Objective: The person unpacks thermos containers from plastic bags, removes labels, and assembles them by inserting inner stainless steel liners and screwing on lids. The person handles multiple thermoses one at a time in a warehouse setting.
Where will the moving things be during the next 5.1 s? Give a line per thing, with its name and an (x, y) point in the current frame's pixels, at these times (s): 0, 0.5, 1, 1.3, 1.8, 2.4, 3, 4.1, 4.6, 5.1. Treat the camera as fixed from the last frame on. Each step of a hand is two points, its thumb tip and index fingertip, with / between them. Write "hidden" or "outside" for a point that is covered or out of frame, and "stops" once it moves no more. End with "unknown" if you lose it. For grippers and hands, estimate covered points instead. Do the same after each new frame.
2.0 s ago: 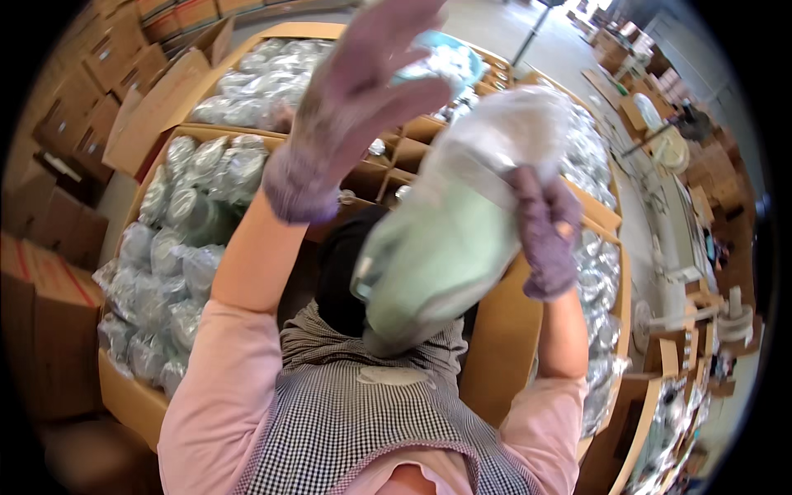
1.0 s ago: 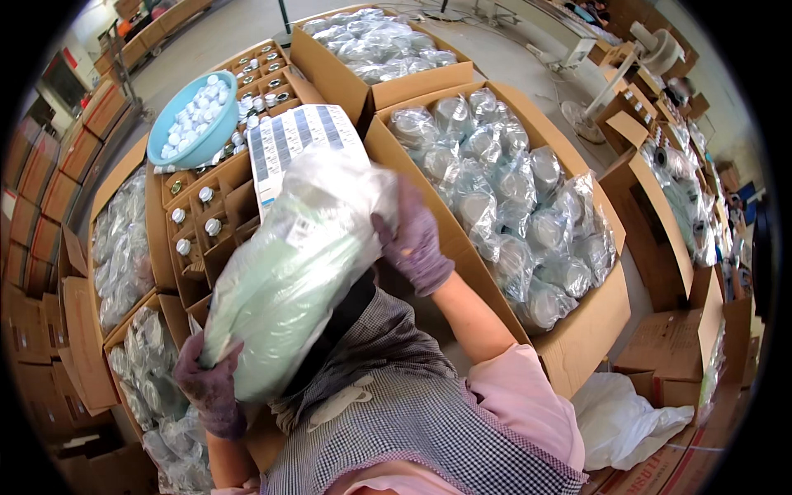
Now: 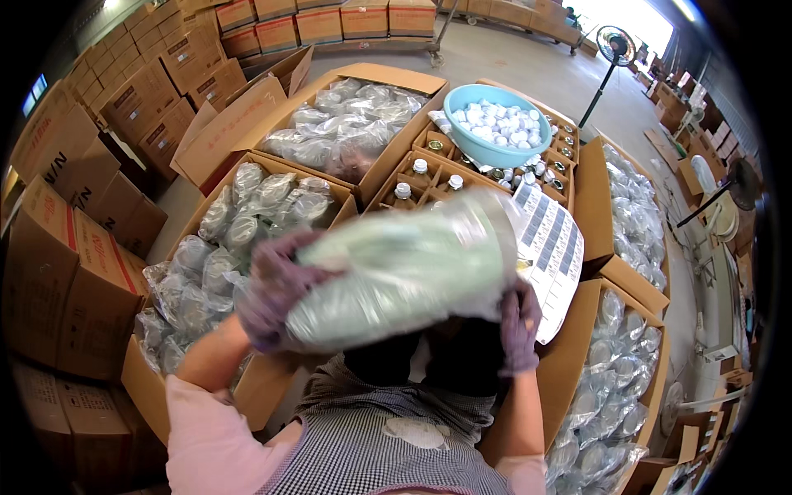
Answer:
green thermos in clear plastic bag: (398, 272) (312, 163) (330, 129) (323, 116) (359, 146) (352, 172) (350, 180) (350, 170) (345, 168) (340, 168)
left hand: (343, 269)/(325, 237) (313, 124)/(315, 118) (338, 110)/(345, 103) (337, 93)/(346, 100) (350, 114)/(344, 117) (371, 139)/(376, 144) (352, 170)/(356, 161) (342, 175)/(335, 166) (338, 169)/(333, 165) (330, 131)/(327, 131)
right hand: (510, 294)/(507, 282) (314, 236)/(340, 178) (321, 164)/(367, 117) (315, 142)/(363, 106) (356, 118)/(386, 113) (365, 194)/(360, 168) (359, 171)/(359, 165) (342, 174)/(351, 164) (342, 172)/(350, 164) (345, 168)/(353, 163)

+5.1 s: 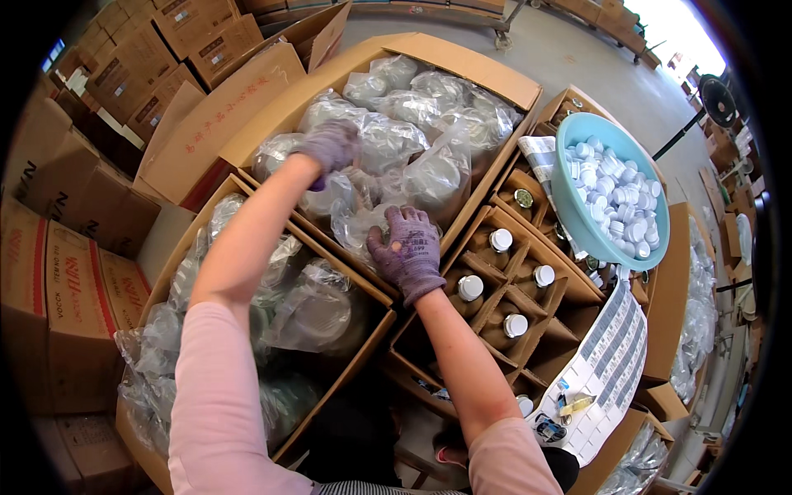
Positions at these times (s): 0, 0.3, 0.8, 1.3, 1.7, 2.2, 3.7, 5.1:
pink thermos body: (276, 156) (276, 156) (276, 167) (294, 159) hidden outside outside outside
clear plastic bag: (276, 153) (276, 153) (278, 161) (287, 127) (189, 397) outside outside outside
grey round screw-on cap: hidden hidden hidden hidden hidden (582, 449) outside (612, 489)
small yellow scraper tool: (575, 406) (575, 406) (575, 406) (575, 406) (575, 406) hidden (586, 399) outside
left hand: (354, 146)/(350, 142) (302, 202)/(296, 197) (292, 216)/(301, 211) (252, 173)/(260, 165) (258, 349)/(260, 335) (463, 471)/(483, 440) (566, 415)/(572, 382) outside/(508, 483)
right hand: (376, 230)/(390, 217) (366, 228)/(382, 216) (371, 230)/(388, 216) (375, 218)/(392, 190) (566, 250)/(503, 220) outside/(605, 445) unknown

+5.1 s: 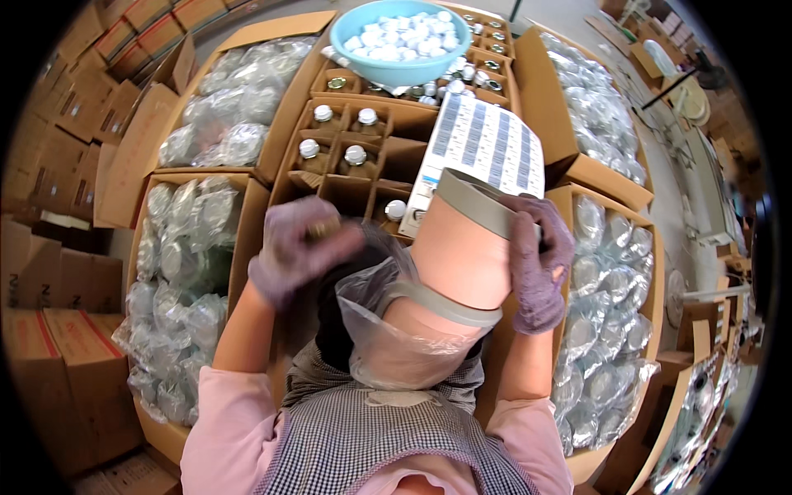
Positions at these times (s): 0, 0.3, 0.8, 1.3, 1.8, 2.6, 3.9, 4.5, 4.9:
pink thermos body: (443, 278) (435, 281) (454, 335) (450, 300) (445, 297) (451, 298) (457, 303) (451, 292) (452, 288)
clear plastic bag: (390, 334) (390, 334) (362, 348) (395, 361) stops
grey round screw-on cap: (480, 202) (478, 201) (531, 285) (484, 208) (471, 201) (465, 200) (467, 198) (479, 203) (479, 202)
blue and white barcode sticker: hidden hidden hidden (466, 260) (461, 261) (466, 261) (469, 255) (444, 228) (354, 222)
small yellow scraper tool: (322, 229) (349, 250) (390, 282) (364, 330) (402, 264) (437, 244) hidden hidden hidden
left hand: (352, 237)/(339, 230) (316, 231)/(292, 236) (407, 302)/(415, 280) (396, 316)/(383, 275) (417, 246)/(413, 235) (409, 225)/(404, 219) (456, 265)/(457, 257) (440, 228)/(429, 226) (340, 195)/(335, 207)
right hand: (513, 217)/(510, 206) (514, 217)/(511, 206) (593, 247)/(555, 259) (518, 215)/(500, 203) (508, 219)/(492, 203) (493, 229)/(483, 199) (493, 225)/(486, 194) (500, 241)/(486, 178) (492, 260)/(479, 187)

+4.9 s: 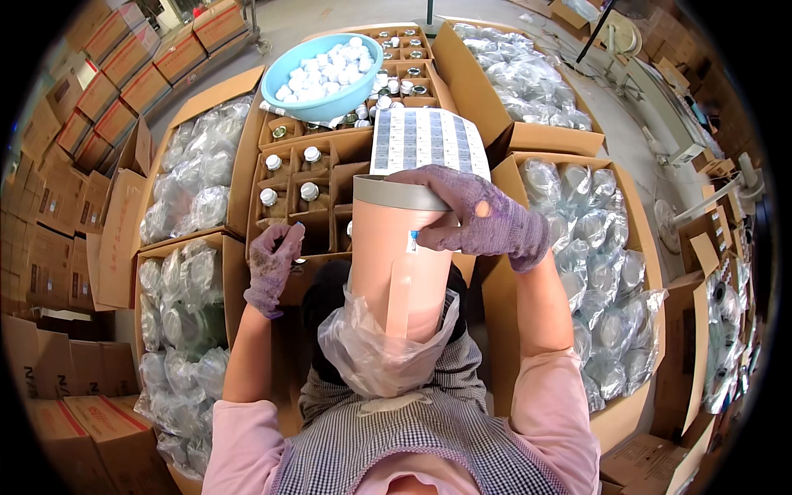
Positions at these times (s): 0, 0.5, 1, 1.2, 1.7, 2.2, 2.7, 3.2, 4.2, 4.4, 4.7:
pink thermos body: (398, 272) (398, 280) (403, 281) (403, 276) (416, 285) (400, 277) (398, 275) (400, 280) (363, 280) (376, 279) (378, 247)
grey round screw-on cap: (398, 192) (396, 194) (396, 196) (397, 194) (392, 192) (389, 190) (381, 190) (389, 191) (363, 195) (385, 188) (372, 168)
blue and white barcode sticker: (317, 247) (293, 259) (295, 260) (287, 261) (287, 261) (287, 261) (287, 261) hidden hidden hidden hidden
left hand: (300, 227)/(299, 238) (296, 245)/(289, 252) (287, 256)/(281, 281) (264, 234)/(262, 242) (416, 242)/(403, 247) (284, 252)/(280, 261) (268, 231)/(276, 253) (289, 249)/(282, 254) (323, 190)/(331, 189) (318, 165)/(348, 172) (404, 171)/(405, 155)
right hand: (427, 238)/(396, 180) (415, 237)/(409, 181) (411, 232)/(412, 185) (403, 231)/(414, 194) (402, 206)/(408, 185) (411, 193)/(414, 183) (406, 194)/(409, 184) (410, 195)/(415, 186) (486, 167)/(483, 155) (457, 190)/(460, 169) (445, 194)/(449, 173)

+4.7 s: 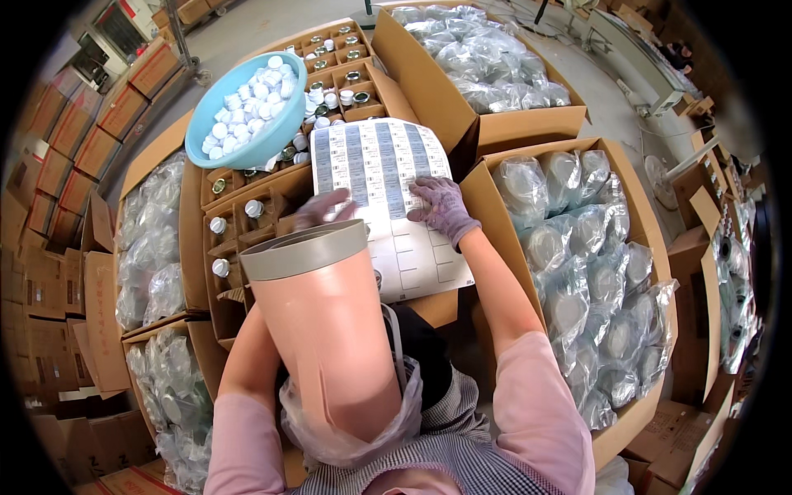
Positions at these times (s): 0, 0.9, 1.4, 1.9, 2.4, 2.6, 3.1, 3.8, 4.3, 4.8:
pink thermos body: (330, 346) (330, 346) (330, 346) (330, 346) (344, 355) (346, 359) (356, 353) (350, 359) (357, 363) (353, 383)
clear plastic bag: (353, 437) (353, 437) (353, 437) (353, 437) (353, 437) (353, 437) (353, 437) (353, 437) (353, 437) (372, 443)
grey round screw-on cap: (304, 250) (304, 250) (304, 250) (304, 250) (321, 251) (323, 256) (330, 254) (326, 264) (330, 265) (305, 349)
grey and white barcode label: hidden (425, 206) (434, 176) (247, 193) (315, 329) (321, 335) (319, 337) (323, 351) (321, 349) hidden
left hand: (352, 217)/(350, 195) (395, 217)/(397, 205) (323, 155)/(345, 158) (227, 208)/(216, 215) (285, 332)/(277, 333) (290, 338)/(286, 335) (297, 338)/(288, 336) (288, 327)/(236, 282) (289, 321)/(260, 265) (305, 387)/(302, 356)
right hand: (411, 217)/(412, 190) (417, 214)/(419, 209) (437, 186)/(441, 185) (287, 197)/(278, 152) (310, 261)/(299, 251) (315, 294)/(296, 263) (340, 332)/(295, 267) (355, 341)/(296, 282) (343, 347)/(284, 278) (307, 461)/(282, 434)

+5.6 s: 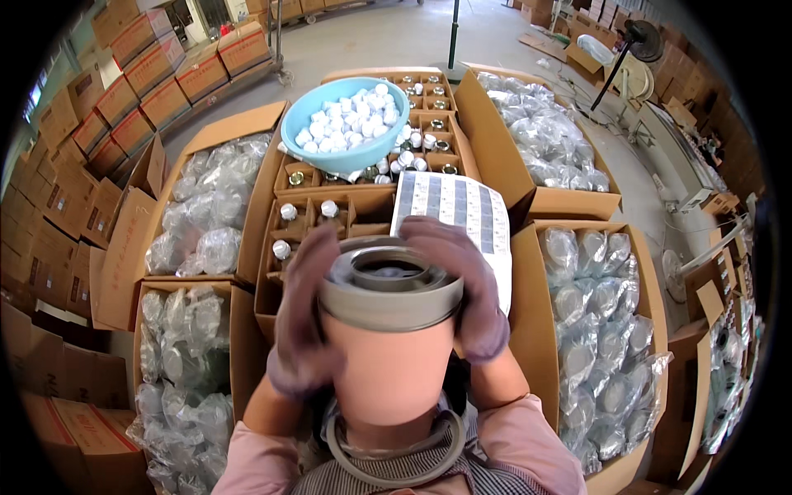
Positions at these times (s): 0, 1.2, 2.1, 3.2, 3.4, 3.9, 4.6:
pink thermos body: (389, 371) (367, 360) (367, 360) (367, 360) (370, 359) (376, 368) (387, 392)
grey round screw-on cap: (391, 280) (390, 220) (263, 245) (412, 201) (391, 210) (327, 241) (338, 262)
shiny silver thermos liner: hidden hidden hidden (336, 175) (364, 216) (365, 280) (383, 319)
left hand: (331, 366)/(325, 249) (398, 250)/(381, 198) (266, 257)/(228, 243) (292, 175)/(346, 162) (317, 262)/(337, 220) (318, 300)/(340, 267) (353, 334)/(352, 291)
right hand: (459, 259)/(439, 199) (416, 203)/(406, 185) (335, 234)/(340, 218) (412, 117)/(432, 72) (398, 208)/(401, 135) (382, 291)/(358, 249) (397, 346)/(364, 296)

